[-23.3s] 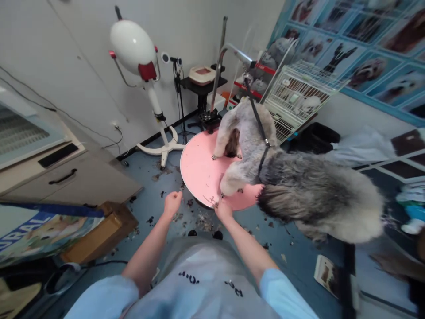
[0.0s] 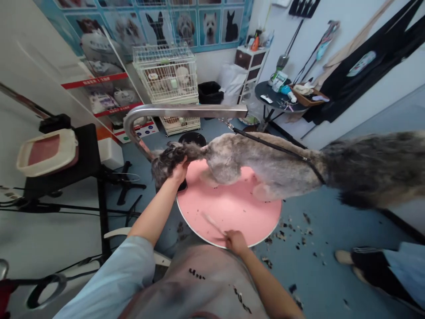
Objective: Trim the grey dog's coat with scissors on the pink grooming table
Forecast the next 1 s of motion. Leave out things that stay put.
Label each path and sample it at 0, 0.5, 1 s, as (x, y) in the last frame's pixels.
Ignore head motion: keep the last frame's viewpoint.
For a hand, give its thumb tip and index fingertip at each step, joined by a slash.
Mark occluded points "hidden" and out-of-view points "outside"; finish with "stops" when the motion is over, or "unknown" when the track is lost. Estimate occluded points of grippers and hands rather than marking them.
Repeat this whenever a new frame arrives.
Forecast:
metal grooming scissors: (216, 228) (223, 208) (232, 209)
right hand: (231, 238)/(226, 233) (226, 214)/(223, 209) (243, 201)/(237, 195)

